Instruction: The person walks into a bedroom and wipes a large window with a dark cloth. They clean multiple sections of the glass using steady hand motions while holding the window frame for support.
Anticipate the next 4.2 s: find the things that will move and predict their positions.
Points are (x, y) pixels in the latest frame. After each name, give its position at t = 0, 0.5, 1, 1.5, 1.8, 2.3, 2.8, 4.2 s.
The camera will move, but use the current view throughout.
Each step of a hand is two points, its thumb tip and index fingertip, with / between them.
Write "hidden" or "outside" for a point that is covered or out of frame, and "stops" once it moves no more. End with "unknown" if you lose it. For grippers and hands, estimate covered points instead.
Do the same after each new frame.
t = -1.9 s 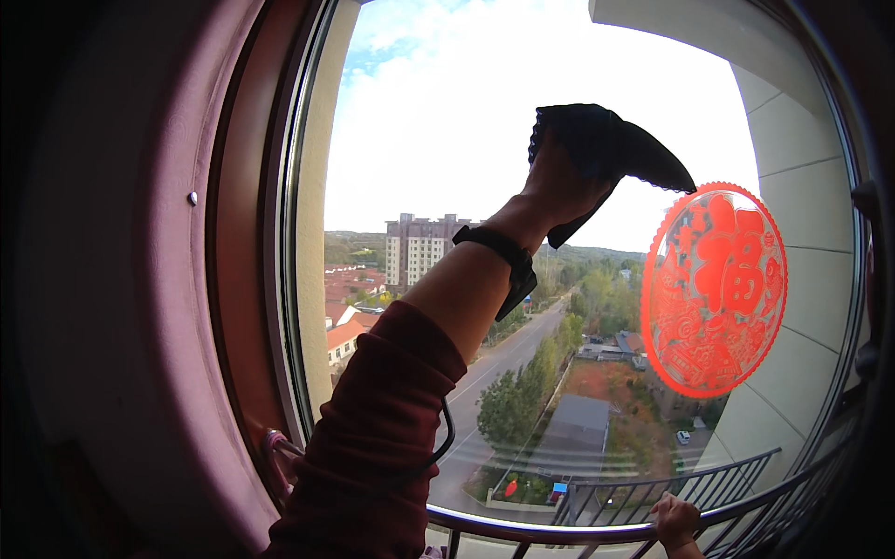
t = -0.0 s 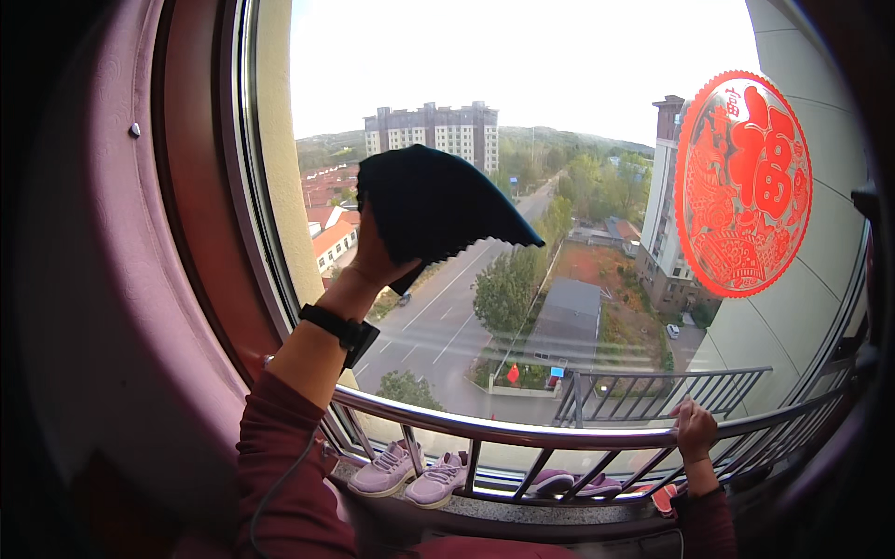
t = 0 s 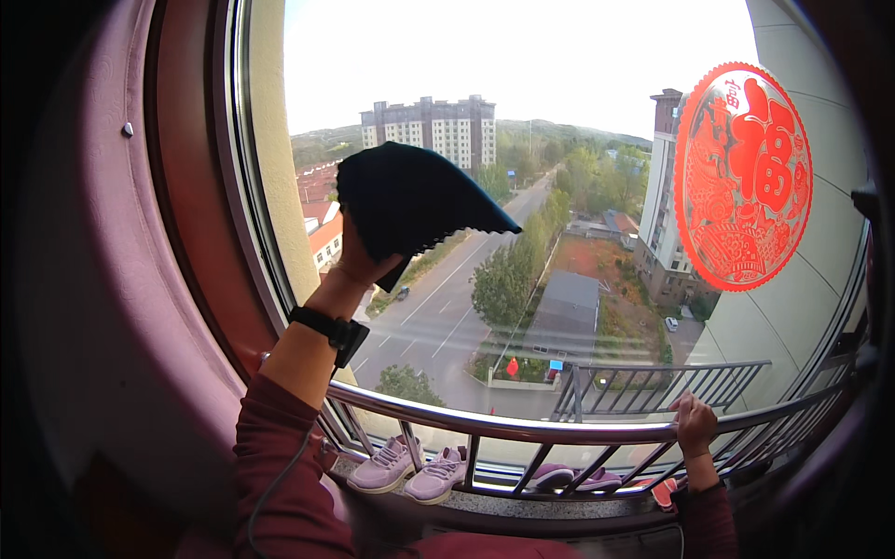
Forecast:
dark blue cleaning cloth: (413, 203) (606, 334) (555, 338) (501, 326) (660, 328) (542, 292) (455, 276) (621, 313)
left hand: (419, 234)/(411, 198) (583, 297)/(615, 317) (527, 344)/(545, 333) (459, 283)/(498, 301) (651, 282)/(681, 302) (522, 303)/(535, 283) (402, 229)/(455, 243) (596, 270)/(634, 292)

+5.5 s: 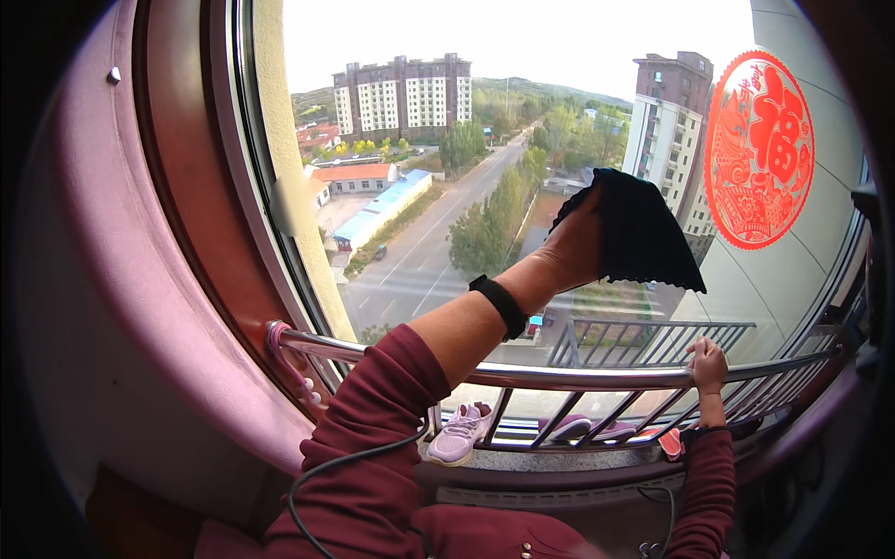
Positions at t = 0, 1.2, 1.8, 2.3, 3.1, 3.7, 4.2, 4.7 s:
dark blue cleaning cloth: (636, 231) (594, 222) (353, 196) (654, 244) (466, 174) (529, 240) (375, 214) (610, 292)
left hand: (618, 241)/(629, 217) (601, 267)/(608, 209) (398, 201)/(382, 169) (647, 240)/(662, 222) (498, 204)/(491, 162) (515, 253)/(529, 232) (320, 184)/(370, 184) (597, 303)/(609, 286)
right hand: (702, 337)/(691, 352) (702, 338)/(691, 354) (702, 337)/(690, 353) (702, 336)/(691, 352) (701, 336)/(689, 352) (704, 336)/(692, 353) (705, 338)/(694, 352) (649, 336)/(645, 353)

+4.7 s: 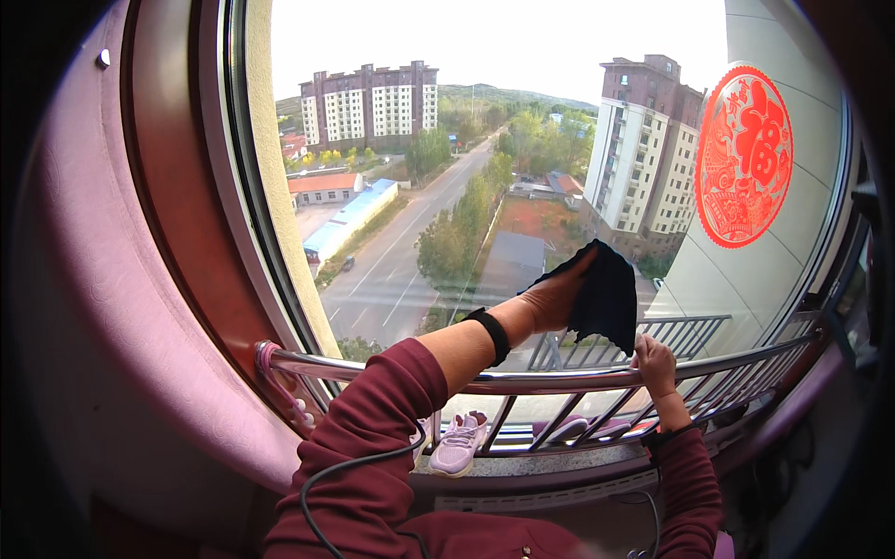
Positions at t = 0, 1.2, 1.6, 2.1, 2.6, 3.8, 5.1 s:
dark blue cleaning cloth: (603, 295) (596, 247) (548, 280) (437, 256) (487, 126) (579, 211) (587, 338)
left hand: (590, 307)/(601, 290) (566, 231)/(595, 209) (533, 295)/(550, 277) (434, 245)/(449, 228) (494, 158)/(487, 116) (577, 228)/(585, 192) (557, 339)/(559, 331)

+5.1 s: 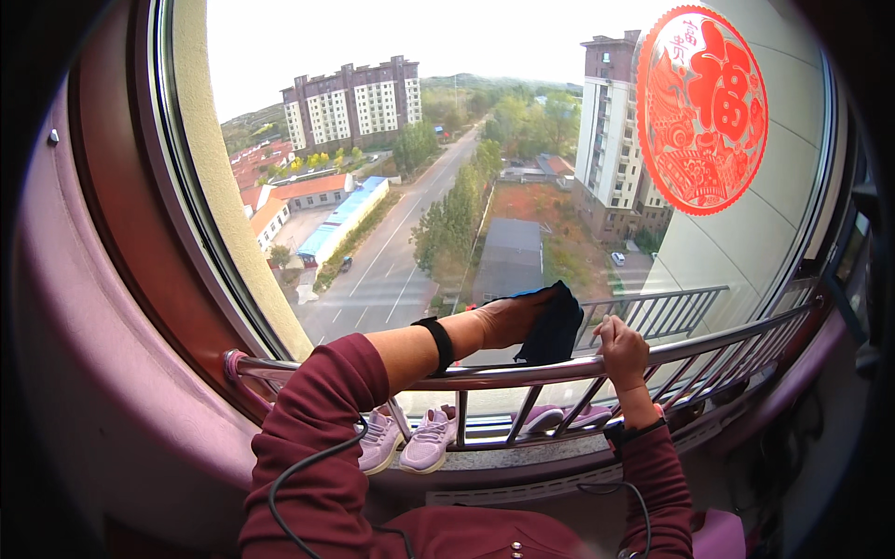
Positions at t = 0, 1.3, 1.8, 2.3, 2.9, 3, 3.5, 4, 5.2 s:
dark blue cleaning cloth: (551, 324) (586, 192) (512, 287) (451, 123) (430, 309) (427, 302) (375, 170) (387, 282) (307, 112)
left hand: (518, 328)/(521, 319) (572, 210)/(588, 188) (477, 248)/(512, 256) (447, 144)/(455, 117) (413, 300)/(435, 302) (413, 304)/(429, 296) (366, 211)/(354, 158) (359, 290)/(358, 279) (307, 158)/(304, 120)

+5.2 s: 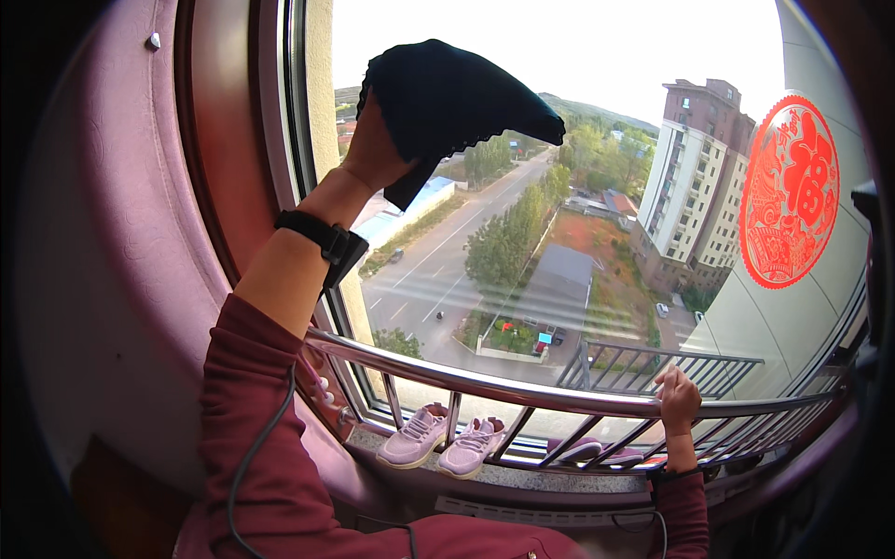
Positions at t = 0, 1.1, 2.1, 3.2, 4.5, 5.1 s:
dark blue cleaning cloth: (447, 102) (416, 189) (520, 299) (552, 311) (614, 119) (636, 277)
left hand: (437, 147)/(442, 109) (401, 216)/(408, 183) (478, 292)/(489, 280) (518, 309)/(526, 304) (612, 163)/(624, 118) (620, 283)/(629, 280)

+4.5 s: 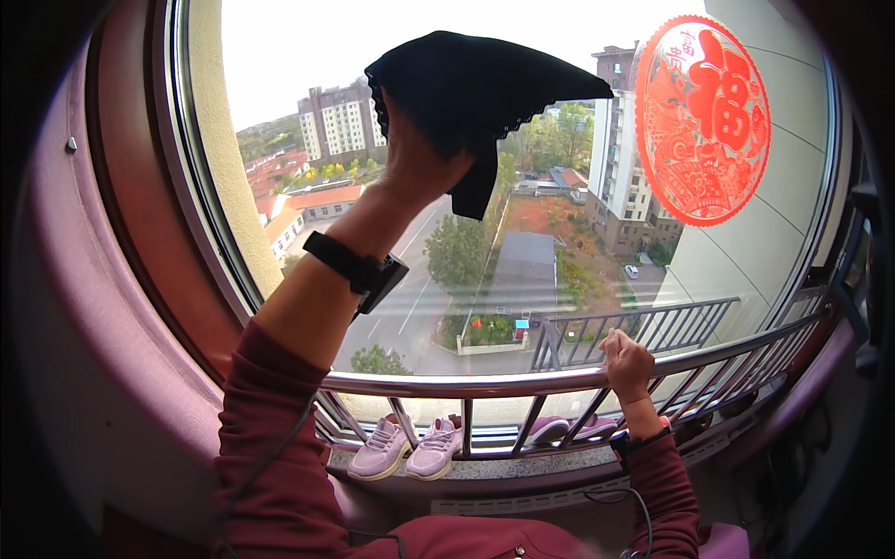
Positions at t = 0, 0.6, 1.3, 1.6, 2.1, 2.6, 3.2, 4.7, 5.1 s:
dark blue cleaning cloth: (473, 98) (547, 249) (596, 293) (592, 148) (594, 307) (456, 108) (355, 103) (326, 236) (267, 123)
left hand: (482, 142)/(483, 94) (529, 259)/(539, 253) (562, 298)/(562, 290) (588, 185)/(598, 157) (566, 310)/(581, 305) (464, 160)/(459, 127) (362, 140)/(363, 104) (329, 250)/(325, 213) (298, 161)/(310, 130)
right hand: (612, 332)/(605, 348) (610, 331)/(604, 347) (604, 335)/(606, 348) (606, 333)/(606, 346) (635, 352)/(635, 361) (693, 321)/(684, 342) (696, 319)/(689, 339) stops

